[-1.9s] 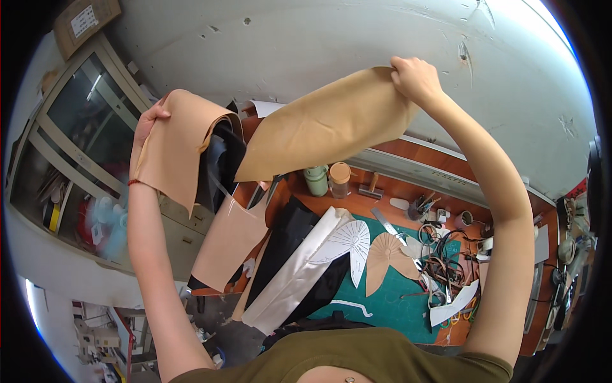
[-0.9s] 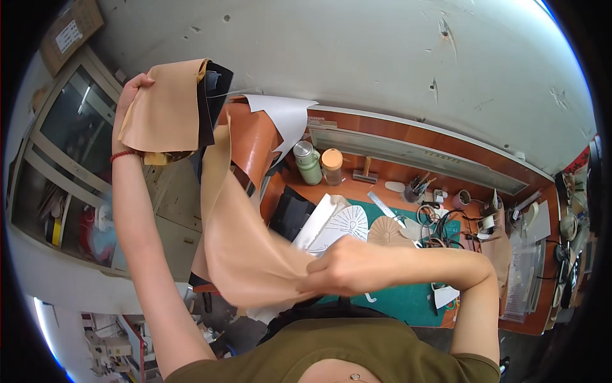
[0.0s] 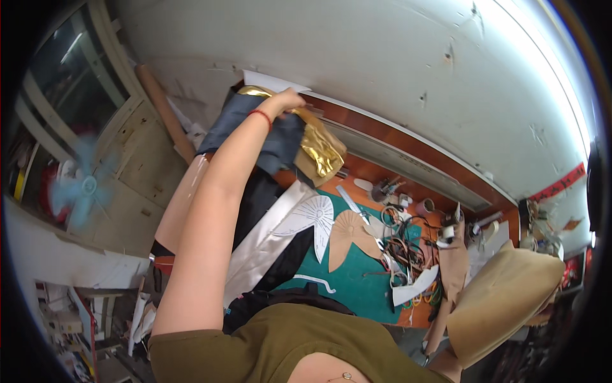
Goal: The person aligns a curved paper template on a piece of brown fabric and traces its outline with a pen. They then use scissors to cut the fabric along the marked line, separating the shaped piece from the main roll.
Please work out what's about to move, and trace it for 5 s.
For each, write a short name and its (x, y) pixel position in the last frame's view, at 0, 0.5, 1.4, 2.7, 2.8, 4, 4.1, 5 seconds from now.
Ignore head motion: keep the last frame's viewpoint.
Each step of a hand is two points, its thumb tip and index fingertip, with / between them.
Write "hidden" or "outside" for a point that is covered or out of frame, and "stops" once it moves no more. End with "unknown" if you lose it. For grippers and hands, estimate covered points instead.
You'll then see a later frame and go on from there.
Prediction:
long tan leather sheet: (502, 297) (458, 335) (407, 341) (284, 299) (283, 299) (296, 278) (293, 278) (299, 280)
thin curved paper template: (316, 280) (316, 280) (316, 280) (310, 277) (308, 277) (378, 282) (374, 274) (355, 304)
left hand: (298, 104)/(294, 98) (344, 209)/(350, 199) (330, 323)/(327, 318) (267, 316)/(264, 305) (264, 316)/(261, 303) (309, 294)/(309, 273) (308, 294)/(307, 273) (333, 303)/(332, 306)
right hand: (490, 249)/(486, 245) (541, 313)/(532, 297) (488, 306)/(485, 306) (317, 285)/(326, 276) (317, 286)/(325, 278) (368, 288)/(368, 291) (365, 285)/(365, 288) (366, 297)/(365, 300)

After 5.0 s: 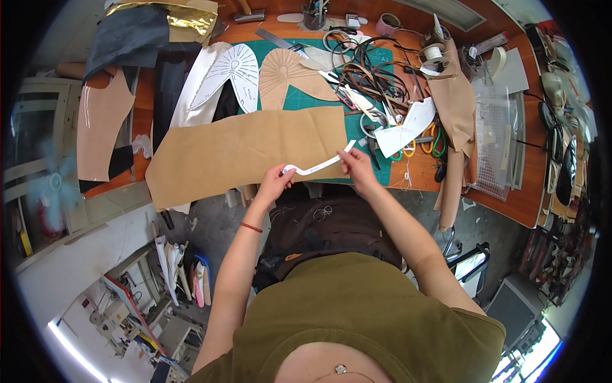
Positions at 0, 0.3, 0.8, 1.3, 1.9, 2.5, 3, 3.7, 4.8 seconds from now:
thin curved paper template: (321, 166) (316, 171) (318, 175) (315, 175) (316, 154) (317, 172) (312, 173) stops
left hand: (294, 169)/(296, 173) (286, 166)/(286, 172) (287, 169)/(281, 174) (284, 168)/(281, 173) (281, 168)/(285, 167) (295, 156)/(296, 161) (288, 172)/(289, 178) (317, 212)/(320, 183) (311, 212)/(316, 183)
right hand: (339, 154)/(339, 158) (338, 163)/(342, 168) (350, 164)/(352, 168) (346, 163)/(349, 163) (350, 159)/(350, 157) (329, 159)/(332, 158) (342, 159)/(343, 156) (342, 161)/(344, 156) (343, 163)/(349, 158)

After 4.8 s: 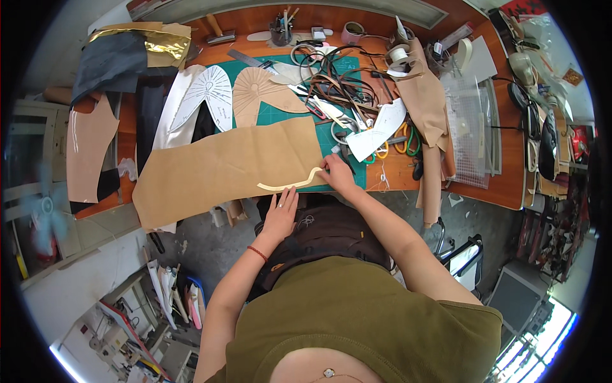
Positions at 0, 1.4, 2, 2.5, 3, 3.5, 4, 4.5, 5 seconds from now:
left hand: (293, 223)/(295, 194) (292, 215)/(297, 194) (295, 216)/(292, 210) (295, 217)/(291, 213) (291, 221)/(292, 212) (293, 221)/(293, 214) (294, 221)/(294, 214) (300, 221)/(297, 218) (299, 221)/(300, 217)
right hand: (320, 172)/(326, 167) (321, 173)/(328, 168) (301, 154)/(303, 149) (276, 337)/(286, 374) (281, 145)/(281, 134) (294, 114)/(306, 99) (282, 81)/(287, 85) (292, 59)/(291, 53) (295, 63)/(292, 53)

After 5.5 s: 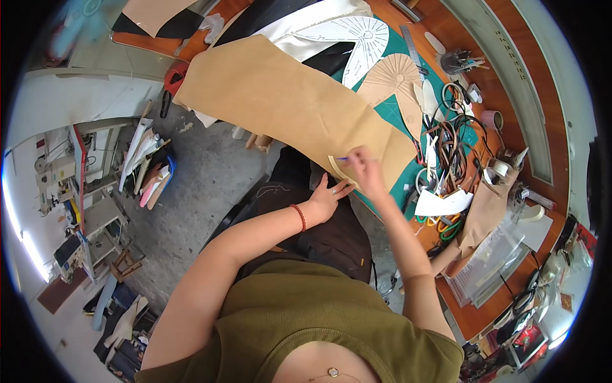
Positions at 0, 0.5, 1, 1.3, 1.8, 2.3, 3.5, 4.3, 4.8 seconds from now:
thin curved paper template: (339, 173) (339, 173) (339, 173) (339, 173) (339, 173) (339, 173) (343, 177) (379, 179) (364, 176)
thin pen with blue tip: (346, 159) (345, 170) (350, 171) (371, 190) (394, 199) (380, 198) hidden hidden (401, 174)
left hand: (330, 209)/(331, 204) (322, 215)/(329, 202) (322, 215)/(327, 200) (324, 215)/(328, 198) (324, 216)/(324, 201) (323, 215)/(326, 201) (319, 158)/(330, 150) (350, 181)/(351, 193) (333, 148)/(330, 147)
right hand: (354, 152)/(353, 152) (336, 168)/(337, 165) (342, 167)/(344, 166) (366, 188)/(367, 187) (389, 196)/(390, 194) (375, 197)/(377, 197) (348, 162)/(352, 161) (378, 172)/(379, 174) (383, 182)/(383, 180)

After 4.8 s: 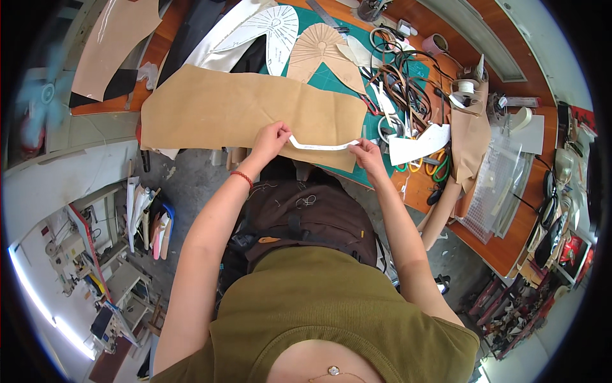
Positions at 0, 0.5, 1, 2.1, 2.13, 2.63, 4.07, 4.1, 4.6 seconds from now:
thin curved paper template: (322, 147) (324, 146) (303, 143) (303, 143) (303, 143) (303, 143) (303, 143) (303, 143) (312, 143)
thin pen with blue tip: (364, 133) (353, 135) (359, 119) (317, 141) (320, 141) (364, 147) (298, 133) (297, 131) (308, 120)
left hand: (290, 135)/(288, 136) (299, 142)/(298, 129) (317, 183)/(320, 151) (310, 180)/(318, 156) (310, 180)/(319, 155) unknown
right hand: (349, 147)/(350, 146) (349, 148)/(353, 150) (345, 122)/(344, 128) (311, 139)/(310, 137) (313, 140)/(313, 138) (355, 146)/(355, 145) (293, 134)/(296, 134) (294, 131)/(298, 131) (327, 154)/(333, 147)

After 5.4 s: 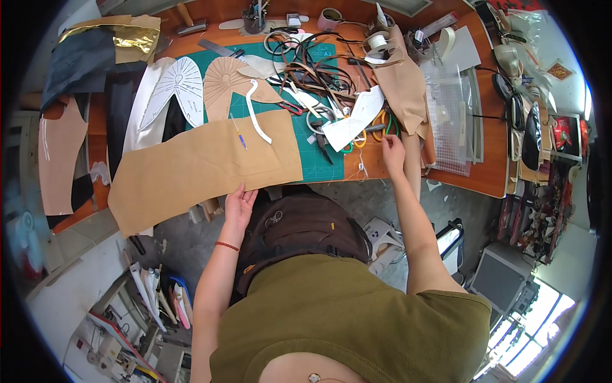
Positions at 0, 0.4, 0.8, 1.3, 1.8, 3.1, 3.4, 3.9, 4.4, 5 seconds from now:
long tan leather sheet: (208, 163) (209, 163) (206, 163) (195, 164) stops
scissors with yellow and green handles: (354, 142) (354, 142) (346, 142) (366, 140) (346, 156) (356, 251) (315, 277) (289, 297) (322, 284) (327, 289)
long thin white scrap strip: hidden hidden hidden hidden (334, 177) (316, 232) (269, 248) (226, 286) (200, 249) (176, 313)
left hand: (240, 183)/(242, 178) (241, 185)/(247, 182) (252, 183)/(258, 180) (278, 186)/(283, 187) (328, 185)/(331, 189) (315, 233)/(326, 228) (270, 256)/(287, 251) (184, 277)/(198, 279) (143, 282)/(153, 287) (163, 308)/(184, 312)
right hand: (384, 138)/(385, 137) (368, 137)/(372, 136) (347, 147)/(356, 139) (368, 149)/(362, 157) (352, 172)/(332, 173) (364, 262)/(316, 245) (332, 289)/(292, 266) (291, 302)/(261, 268) (317, 275)/(302, 252) (308, 270)/(308, 249)

